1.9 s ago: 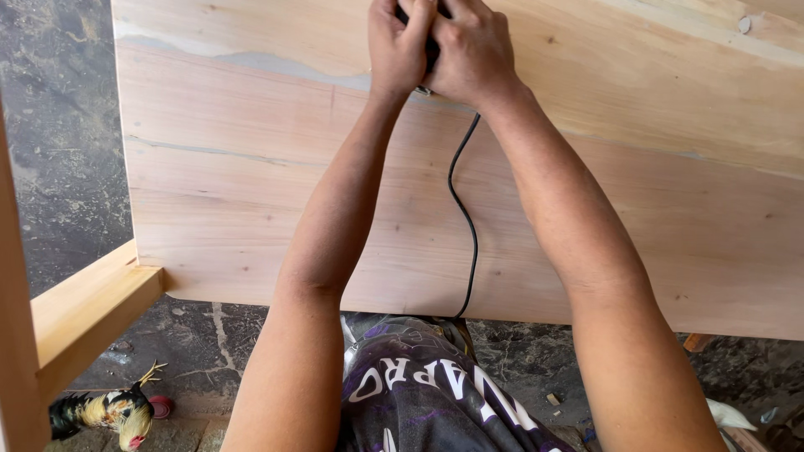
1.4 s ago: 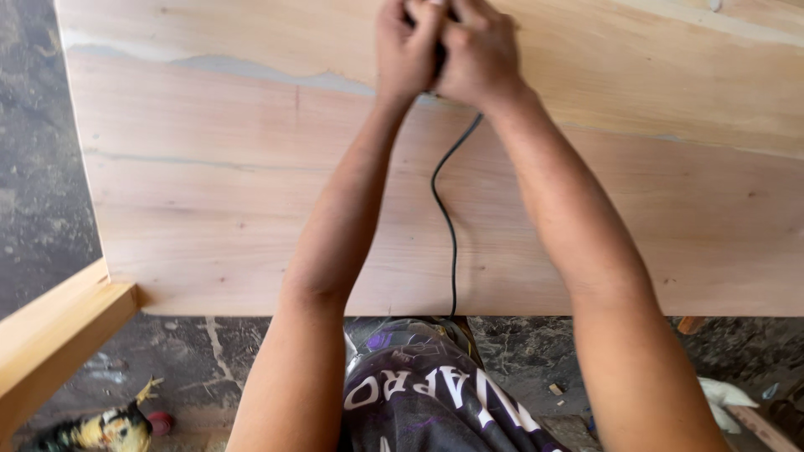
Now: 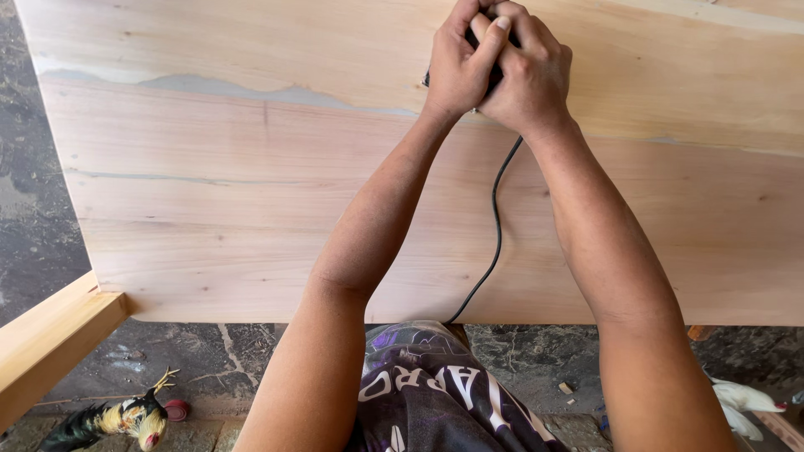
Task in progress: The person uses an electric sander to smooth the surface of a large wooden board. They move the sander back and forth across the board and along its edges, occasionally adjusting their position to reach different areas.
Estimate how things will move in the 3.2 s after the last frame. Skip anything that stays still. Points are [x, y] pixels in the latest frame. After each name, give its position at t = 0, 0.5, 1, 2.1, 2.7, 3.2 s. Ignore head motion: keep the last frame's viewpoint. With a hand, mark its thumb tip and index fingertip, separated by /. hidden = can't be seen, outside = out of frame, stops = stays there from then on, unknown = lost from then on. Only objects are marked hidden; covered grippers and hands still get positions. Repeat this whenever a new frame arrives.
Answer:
red and black electric sander: [487, 69] [389, 64] [376, 77] [600, 101] [467, 84] [505, 87]
black power cord: [498, 232] [449, 226] [446, 230] [545, 236] [501, 304] [513, 251]
left hand: [503, 23]/[505, 10] [382, 7]/[386, 14] [366, 20]/[377, 7] [625, 57]/[619, 61] [476, 53]/[488, 34] [513, 47]/[525, 36]
right hand: [475, 54]/[475, 19] [372, 51]/[366, 28] [365, 65]/[367, 44] [588, 86]/[609, 62] [460, 95]/[464, 74] [499, 90]/[504, 75]

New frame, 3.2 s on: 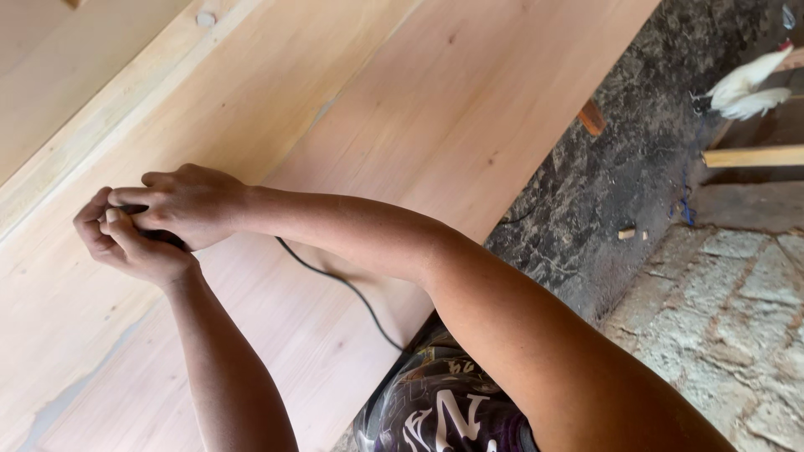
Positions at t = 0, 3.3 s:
red and black electric sander: [157, 231] [367, 32]
black power cord: [347, 284] [424, 115]
left hand: [110, 216]/[112, 197] [338, 10]/[339, 2]

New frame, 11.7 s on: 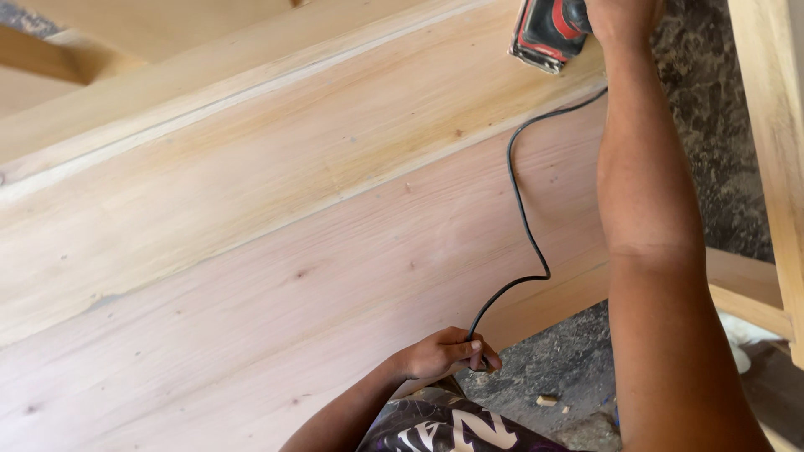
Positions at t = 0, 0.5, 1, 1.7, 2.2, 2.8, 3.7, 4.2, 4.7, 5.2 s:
red and black electric sander: hidden hidden [391, 67] [262, 123] [285, 115] [438, 56] [390, 69] [361, 77] [248, 125] [143, 182]
black power cord: [530, 236] [529, 238] [507, 293] [482, 223] [500, 223] [521, 241] [525, 243] [478, 289] [410, 307] [412, 222]
left hand: [479, 338]/[472, 365] [474, 345]/[466, 373] [462, 355]/[456, 383] [415, 373]/[419, 404] [419, 364]/[420, 395] [450, 346]/[447, 377] [471, 342]/[463, 371] [439, 357]/[438, 389] [399, 377]/[399, 409] [369, 389]/[375, 418]

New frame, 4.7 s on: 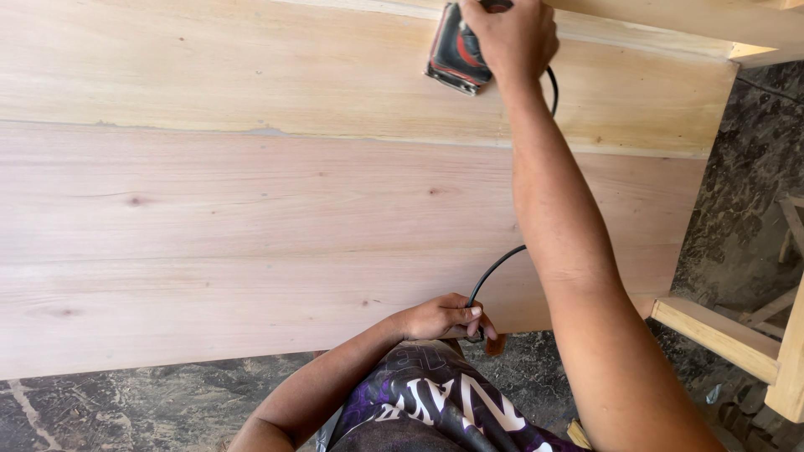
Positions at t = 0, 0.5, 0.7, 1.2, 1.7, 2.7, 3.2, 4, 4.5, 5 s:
red and black electric sander: [461, 50] [363, 49] [387, 52] [518, 61] [556, 68] [353, 52] [270, 52] [492, 59] [517, 70] [380, 58]
black power cord: [513, 252] [557, 185] [567, 182] [541, 243] [557, 248] [523, 175] [487, 160] [529, 224] [505, 221] [429, 239]
left hand: [480, 305]/[465, 332] [450, 306]/[442, 332] [457, 303]/[450, 329] [498, 304]/[486, 329] [500, 307]/[489, 334] [425, 313]/[420, 343] [396, 316]/[394, 345] [494, 340]/[464, 364] [439, 327]/[456, 315] [373, 364]/[381, 364]
right hand: outside/[492, 6] outside/[380, 13] outside/[397, 16] [537, 12]/[568, 23] [585, 17]/[598, 42] outside outside [508, 11]/[535, 22] [539, 20]/[570, 30] [380, 6]/[415, 15]

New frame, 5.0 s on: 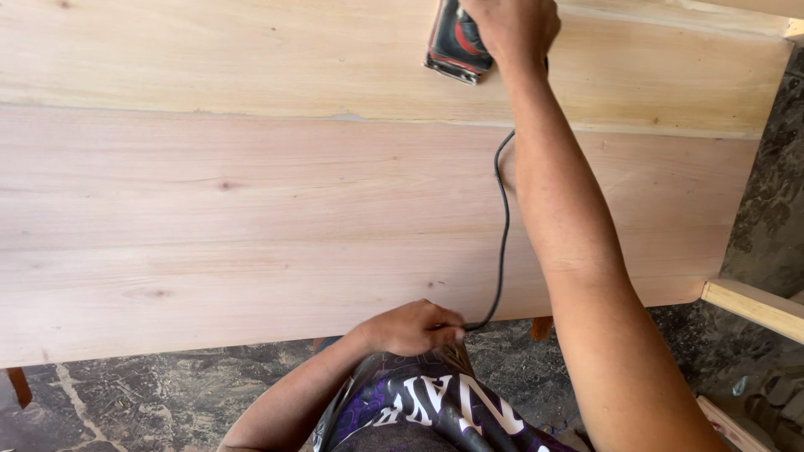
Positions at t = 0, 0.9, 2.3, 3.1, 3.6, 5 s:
red and black electric sander: [460, 41] [427, 44] [347, 31] [265, 20] [308, 23] hidden
black power cord: [506, 216] [471, 196] [445, 180] [401, 168] [419, 168] [390, 199]
left hand: [457, 336]/[460, 338] [447, 271]/[455, 264] [430, 263]/[447, 255] [394, 252]/[414, 240] [410, 253]/[429, 242] [377, 241]/[397, 227]

